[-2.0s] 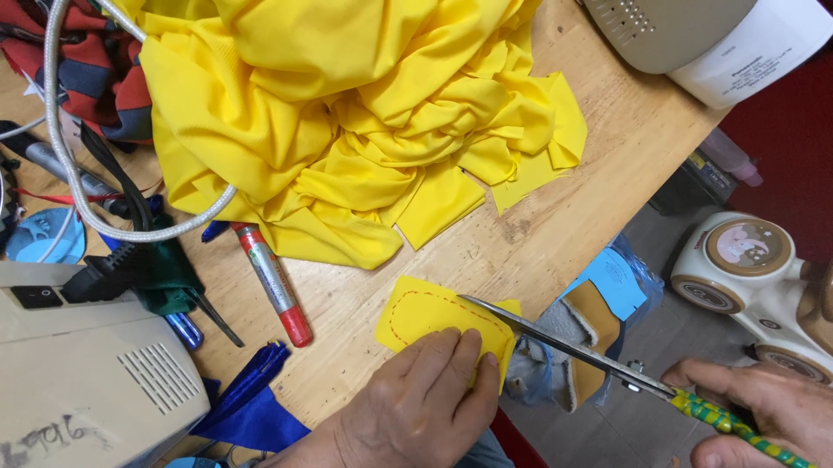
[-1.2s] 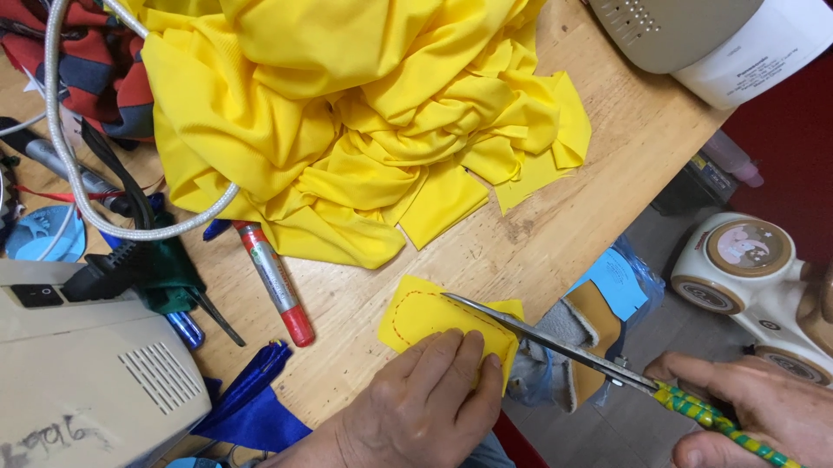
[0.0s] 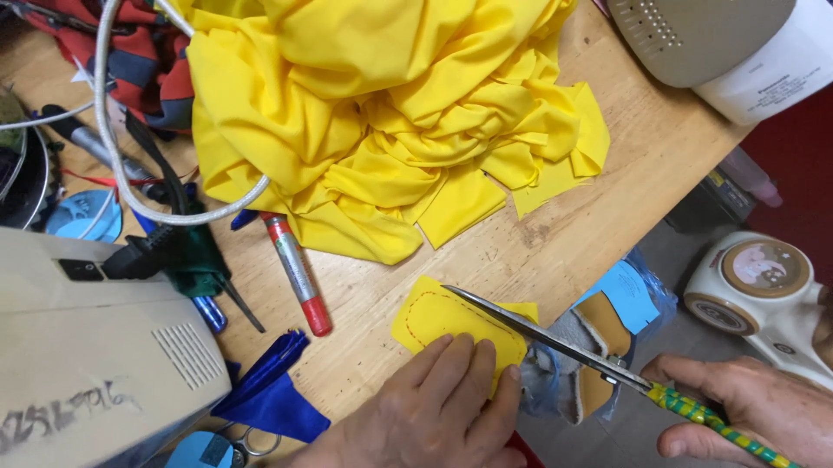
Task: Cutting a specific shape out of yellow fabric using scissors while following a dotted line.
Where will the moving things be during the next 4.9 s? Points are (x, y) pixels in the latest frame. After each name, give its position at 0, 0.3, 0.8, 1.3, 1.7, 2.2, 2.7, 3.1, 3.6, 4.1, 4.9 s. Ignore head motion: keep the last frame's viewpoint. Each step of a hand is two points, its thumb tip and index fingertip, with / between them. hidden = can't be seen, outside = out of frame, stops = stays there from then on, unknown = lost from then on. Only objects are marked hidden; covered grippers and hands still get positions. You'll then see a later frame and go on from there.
large scissors with green and yellow handles: (617, 373) (618, 364) (625, 365) (642, 379) (638, 376) (631, 371) (632, 378) (642, 377) (634, 365) (631, 364) (635, 347)
small yellow fabric piece with red dotted line: (458, 329) (459, 337) (458, 346) (460, 358) (465, 360) (465, 365) (466, 366) (465, 363) (463, 367) stops
left hand: (519, 424)/(510, 378) (476, 426)/(465, 360) (474, 394)/(480, 347) (477, 403)/(486, 378) (467, 420)/(484, 386) (472, 421)/(483, 388) (474, 417)/(484, 388) (469, 416)/(481, 390) (473, 414)/(479, 392) (472, 412)/(477, 390) (471, 404)/(467, 398)
right hand: (650, 433)/(638, 400) (652, 426)/(635, 380) (668, 424)/(652, 395) (688, 447)/(659, 401) (686, 435)/(658, 396) (662, 463)/(661, 366) (651, 450)/(664, 366) (683, 443)/(669, 376) (686, 436)/(661, 361) (655, 436)/(658, 345) (687, 406)/(650, 356)

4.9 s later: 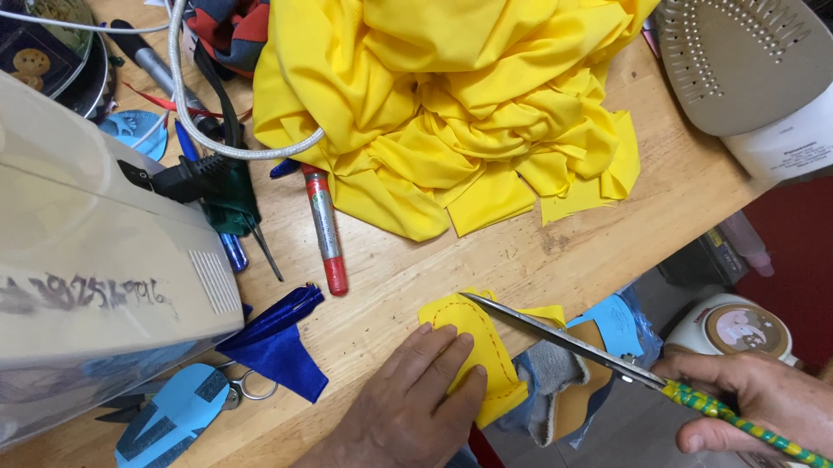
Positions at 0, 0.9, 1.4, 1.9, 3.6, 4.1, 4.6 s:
large scissors with green and yellow handles: (630, 372) (647, 369) (636, 369) (628, 368) hidden hidden hidden
small yellow fabric piece with red dotted line: (475, 351) (447, 348) (444, 349) (445, 349) (440, 319) (437, 312) (437, 313)
left hand: (478, 386)/(478, 379) (432, 409)/(440, 391) (429, 404)/(434, 390) (428, 404)/(434, 389) (455, 349)/(472, 344) (456, 350)/(470, 338) (453, 346)/(467, 338)
right hand: (673, 433)/(642, 383) (708, 419)/(672, 361) (689, 433)/(659, 360) (670, 427)/(647, 381) unknown

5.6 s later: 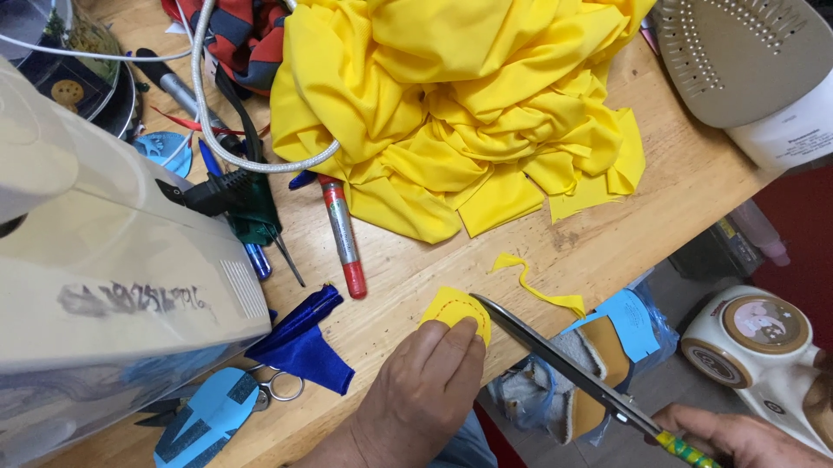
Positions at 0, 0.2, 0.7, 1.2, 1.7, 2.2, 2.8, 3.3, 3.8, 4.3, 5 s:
large scissors with green and yellow handles: (627, 412) (644, 419) (634, 397) (632, 379) (629, 371) (624, 369) (633, 355) (635, 355) (630, 368) (628, 366) (638, 374)
small yellow fabric piece with red dotted line: (456, 316) (455, 322) (458, 328) (455, 328) (457, 328) (456, 328) (458, 331) (460, 333) (458, 348) (456, 352) (437, 359)
left hand: (473, 352)/(485, 344) (472, 350)/(481, 349) (473, 363)/(480, 363) (471, 365)/(480, 362) (477, 361)/(479, 361) (478, 363)/(478, 364) (477, 363)/(478, 364) (481, 368)/(479, 371) (476, 386)/(474, 384) (475, 391)/(472, 389) (459, 400)/(461, 393)
right hand: outside/(637, 438) outside/(656, 446) (686, 442)/(659, 431) (683, 423)/(652, 406) (685, 423)/(645, 384) (675, 417)/(639, 385) (686, 405)/(652, 372) (689, 403)/(654, 370) (686, 418)/(648, 389) (681, 414)/(647, 383) (690, 427)/(659, 385)

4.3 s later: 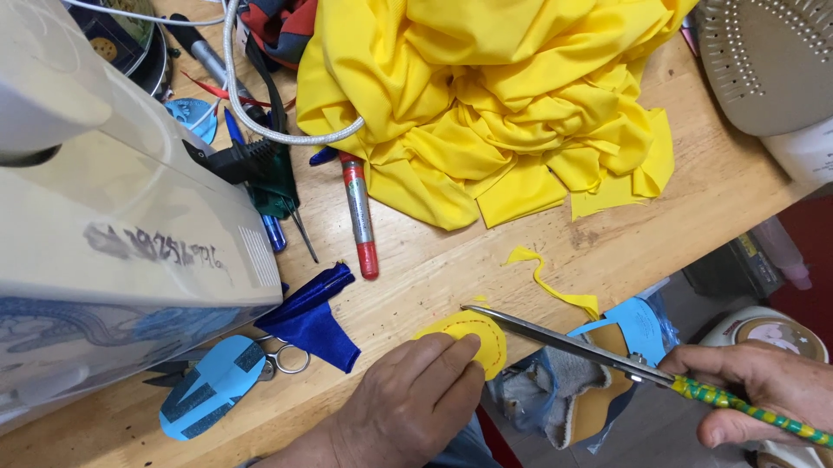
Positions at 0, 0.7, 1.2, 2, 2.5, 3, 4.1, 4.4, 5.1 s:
large scissors with green and yellow handles: (638, 371) (646, 380) (634, 382) (624, 386) (626, 390) (630, 405) outside outside outside
small yellow fabric piece with red dotted line: (466, 337) (445, 343) (442, 342) (439, 347) (440, 351) (439, 351) (429, 336) (432, 325) (427, 333)
left hand: (481, 377)/(480, 374) (464, 385)/(468, 377) (461, 396)/(461, 385) (460, 403)/(458, 389) (454, 405)/(454, 393) (453, 406)/(447, 396) (463, 388)/(469, 391) (465, 397)/(465, 383) (470, 409)/(458, 393)
right hand: (689, 423)/(656, 390) (698, 437)/(667, 393) (682, 439)/(645, 389) (670, 450)/(644, 400) (672, 454)/(642, 395) (673, 465)/(651, 428) outside unknown

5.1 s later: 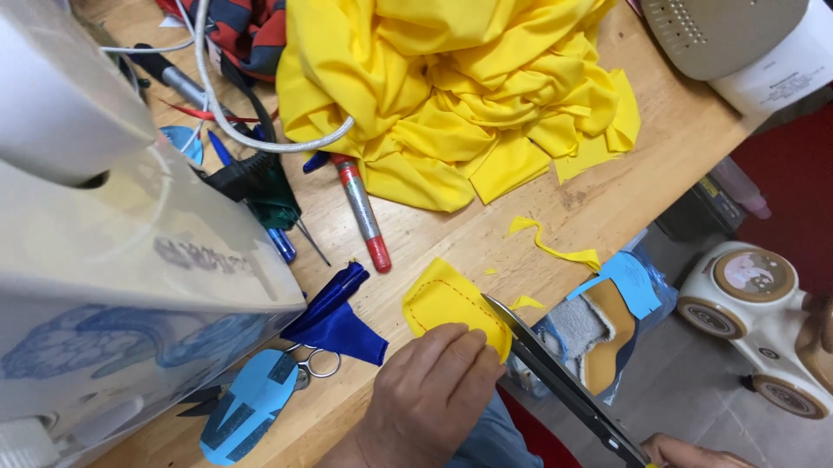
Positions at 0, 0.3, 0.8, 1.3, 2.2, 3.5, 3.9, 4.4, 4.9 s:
large scissors with green and yellow handles: (631, 421) (622, 426) (613, 404) (604, 394) (594, 386) (578, 382) (562, 376) (547, 391) (550, 420)
small yellow fabric piece with red dotted line: (454, 311) (457, 316) (458, 315) (459, 316) (462, 324) (472, 311) (473, 301) (529, 344) outside
left hand: (509, 372)/(496, 359) (507, 376)/(497, 369) (511, 386)/(498, 369) (509, 385)/(500, 371) (431, 304)/(408, 293) (461, 316)/(462, 286) (481, 307)/(470, 287) (536, 369)/(537, 334) outside

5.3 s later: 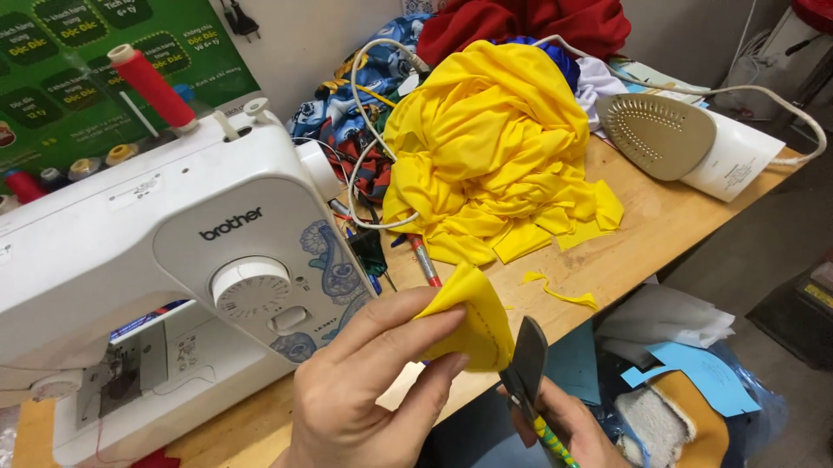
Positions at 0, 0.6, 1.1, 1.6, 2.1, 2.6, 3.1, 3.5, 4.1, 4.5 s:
large scissors with green and yellow handles: (523, 396) (510, 397) (506, 392) (504, 388) (499, 386) (498, 383) stops
small yellow fabric piece with red dotted line: (467, 321) (465, 347) (443, 320) (436, 323) (430, 319) (428, 312) (422, 311) stops
left hand: (456, 352)/(458, 316) (446, 386)/(457, 361) (443, 348)/(440, 315) (434, 338)/(438, 307) (424, 335)/(430, 302) (423, 330)/(429, 295) (420, 330)/(425, 295) (419, 329)/(427, 294) stops
right hand: (529, 450)/(499, 380) (520, 458)/(487, 376) (525, 448)/(487, 387) (531, 442)/(483, 383) (526, 441)/(477, 381) (519, 443)/(481, 385) (506, 437)/(481, 386) (508, 435)/(480, 389) (502, 434)/(480, 379) (490, 427)/(482, 385)

